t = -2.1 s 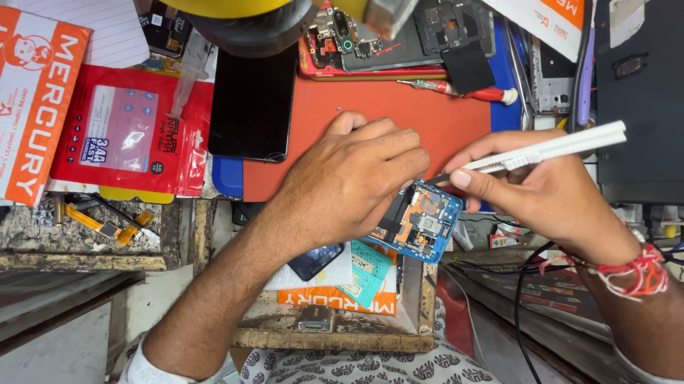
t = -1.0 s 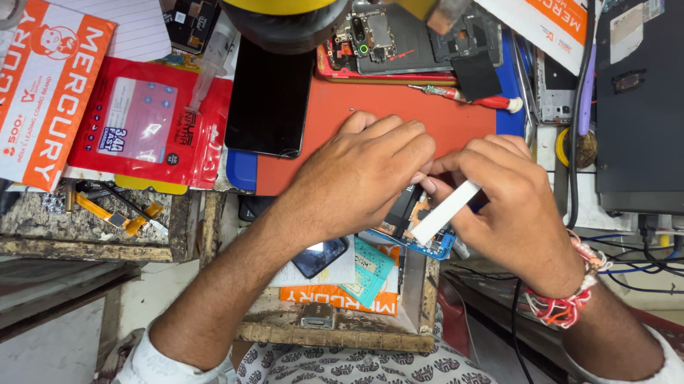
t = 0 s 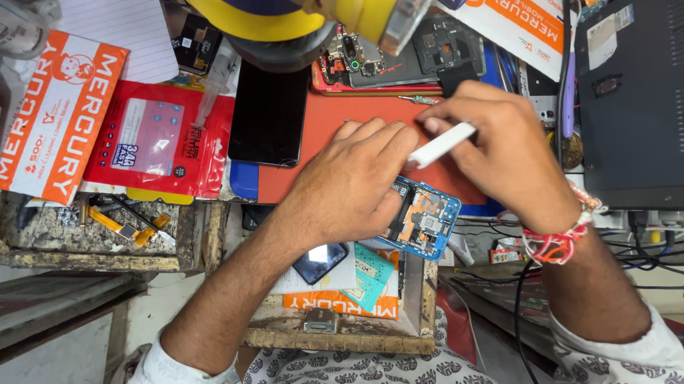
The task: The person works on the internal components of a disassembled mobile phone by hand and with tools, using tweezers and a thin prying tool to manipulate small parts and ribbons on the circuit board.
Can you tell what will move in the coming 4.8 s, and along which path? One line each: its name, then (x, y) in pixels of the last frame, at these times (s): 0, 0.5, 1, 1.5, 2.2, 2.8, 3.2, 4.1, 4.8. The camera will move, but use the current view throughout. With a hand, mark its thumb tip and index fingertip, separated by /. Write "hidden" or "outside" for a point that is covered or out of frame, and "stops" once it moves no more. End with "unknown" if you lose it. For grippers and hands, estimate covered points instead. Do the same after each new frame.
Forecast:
white utility knife: (447, 142) (478, 190) (433, 194) (468, 180) (474, 218) (484, 223) (486, 226) (487, 217) (495, 217)
opened blue phone: (393, 210) (390, 205) (395, 207) (391, 208) (390, 204) (387, 204) (393, 202) (377, 198) (378, 195)
left hand: (385, 188)/(404, 159) (381, 182)/(402, 153) (379, 180)/(400, 141) (376, 179)/(399, 144) (379, 184)/(397, 153) (382, 185)/(401, 158) (396, 182)/(403, 172) (385, 261)/(392, 155) (393, 236)/(372, 191)
right hand: (432, 125)/(427, 115) (455, 168)/(447, 147) (441, 170)/(408, 144) (434, 150)/(429, 133) (439, 186)/(435, 173) (440, 194)/(436, 172) (442, 192)/(440, 174) (441, 178)/(436, 161) (444, 174)/(441, 161)

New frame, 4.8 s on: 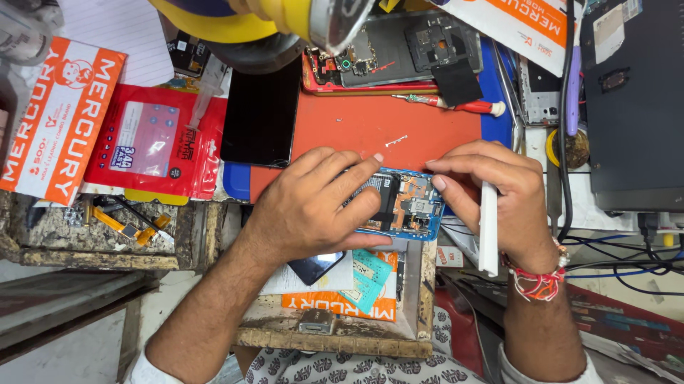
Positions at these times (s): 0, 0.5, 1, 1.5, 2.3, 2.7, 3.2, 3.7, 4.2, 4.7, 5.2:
white utility knife: (488, 222) (488, 219) (481, 222) (474, 219) (474, 215) (481, 217) (481, 221) (494, 213) (415, 165) (448, 183) (469, 243)
opened blue phone: (370, 199) (369, 200) (367, 202) (359, 201) (363, 199) (357, 198) (355, 198) (359, 197) (359, 202) (356, 203) (353, 199)
tiny thin silver strip: (397, 141) (397, 141) (397, 141) (397, 141) (397, 141) (397, 141) (397, 141) (397, 141) (376, 147) hidden hidden
left hand: (386, 241)/(363, 196) (387, 248)/(379, 176) (382, 248)/(377, 168) (374, 248)/(378, 168) (372, 244)/(374, 170) (371, 245)/(364, 182) (371, 239)/(369, 179) (373, 238)/(357, 196) (372, 241)/(352, 201) (369, 244)/(350, 201) (376, 242)/(348, 201)
right hand: (437, 178)/(434, 164) (435, 177)/(433, 163) (433, 175)/(432, 165) (425, 181)/(422, 168) (426, 178)/(424, 166) (429, 173)/(425, 162) (426, 182)/(427, 165) (437, 168)/(435, 157) (388, 148)/(394, 134) (411, 144)/(416, 137) (418, 185)/(429, 179)

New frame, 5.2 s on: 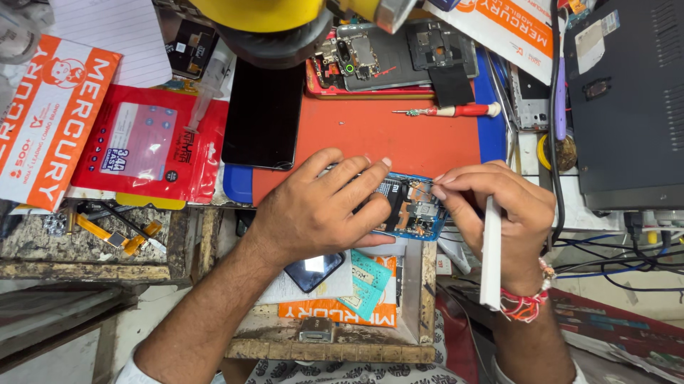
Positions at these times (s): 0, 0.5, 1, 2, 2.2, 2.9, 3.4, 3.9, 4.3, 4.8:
white utility knife: (492, 243) (485, 248) (483, 245) (466, 249) (487, 247) (519, 222) (504, 219) (496, 216) (531, 204) (473, 176)
left hand: (395, 244)/(366, 202) (395, 243)/(366, 201) (395, 243)/(366, 201) (398, 242)/(391, 174) (398, 244)/(390, 182) (396, 238)/(384, 196) stops
right hand: (437, 186)/(450, 179) (432, 187)/(447, 181) (428, 187)/(446, 181) (426, 187)/(438, 177) (433, 181)/(450, 174) (438, 181)/(447, 160) (430, 187)/(434, 167) (422, 184)/(429, 169) (440, 165)/(445, 152) (432, 143)/(430, 125)

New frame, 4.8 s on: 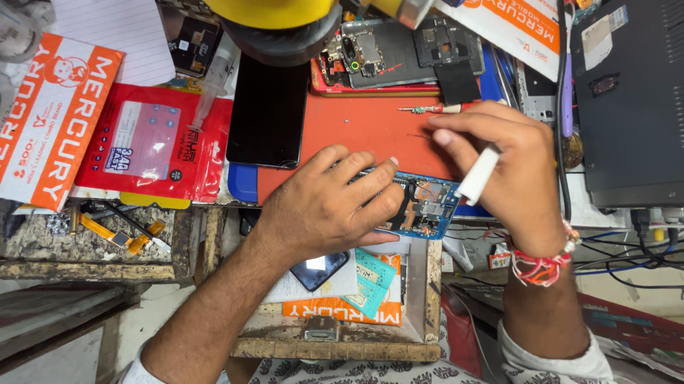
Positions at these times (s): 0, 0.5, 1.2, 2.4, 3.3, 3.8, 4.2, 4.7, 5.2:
white utility knife: (480, 171) (529, 229) (491, 227) (488, 230) (493, 231) (494, 230) stops
opened blue phone: (378, 198) (382, 197) (380, 200) (382, 205) (384, 203) (387, 208) stops
left hand: (389, 245)/(390, 188) (395, 252)/(394, 166) (397, 179)/(394, 157) (397, 179)/(399, 171) (394, 182)/(403, 171) (406, 181)/(416, 170) (407, 184)/(415, 174) (401, 191)/(401, 185) (403, 189)/(398, 180)
right hand: (438, 137)/(436, 120) (467, 166)/(469, 161) (439, 182)/(443, 168) (441, 180)/(443, 167) (444, 182)/(445, 169) stops

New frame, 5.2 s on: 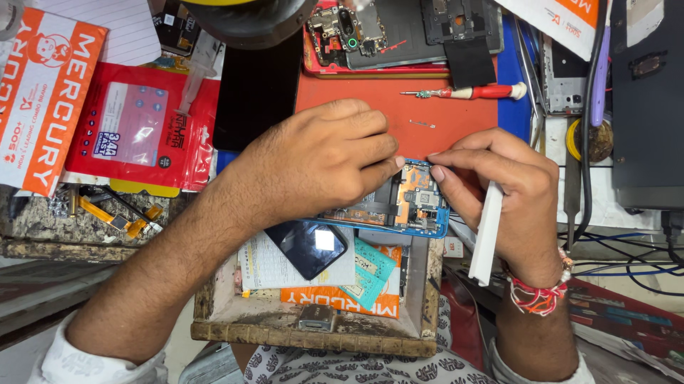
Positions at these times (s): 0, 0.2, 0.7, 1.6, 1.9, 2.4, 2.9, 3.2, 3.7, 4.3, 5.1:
white utility knife: (488, 226) (489, 225) (468, 209) (473, 205) (471, 205) (472, 207) (467, 208) (467, 209) (466, 212) (465, 209) (428, 202)
left hand: (383, 176)/(379, 165) (382, 168)/(374, 158) (354, 181)/(351, 169) (385, 142)/(374, 140) (371, 150)/(370, 154) (380, 158)/(376, 153) (387, 153)/(379, 150) (385, 147)/(378, 147) (383, 152)/(375, 152) (382, 159)/(376, 155) (382, 160)/(376, 156)
right hand: (436, 169)/(438, 155) (435, 171)/(436, 157) (424, 169)/(421, 153) (422, 164)/(420, 148) (421, 163)/(420, 149) (421, 164)/(419, 148) (422, 165)/(413, 152) (420, 164)/(413, 150) (421, 167)/(412, 151) (416, 181)/(416, 159) (403, 173)/(412, 158)

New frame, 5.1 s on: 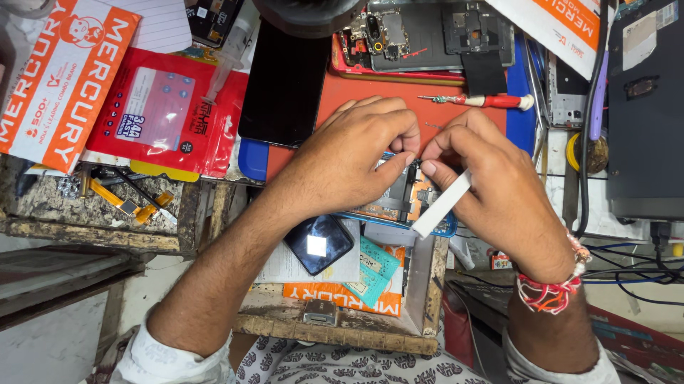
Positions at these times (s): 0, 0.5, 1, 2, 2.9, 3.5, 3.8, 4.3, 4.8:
white utility knife: (447, 199) (434, 193) (451, 192) (540, 224) (473, 218) (461, 190) (594, 222) (562, 242) (477, 314)
left hand: (406, 157)/(401, 152) (406, 156)/(400, 148) (408, 155)/(407, 143) (413, 159)/(408, 153) (396, 157)/(401, 145) (417, 143)/(403, 138) (390, 127)/(420, 95) (403, 186)/(425, 178) (388, 168)/(425, 147)
right hand: (425, 170)/(434, 157) (422, 159)/(435, 154) (431, 159)/(432, 145) (467, 168)/(467, 158) (433, 183)/(445, 165) (431, 137)/(447, 130) (577, 184)/(521, 160) (511, 198)/(501, 201) (427, 261)/(442, 228)

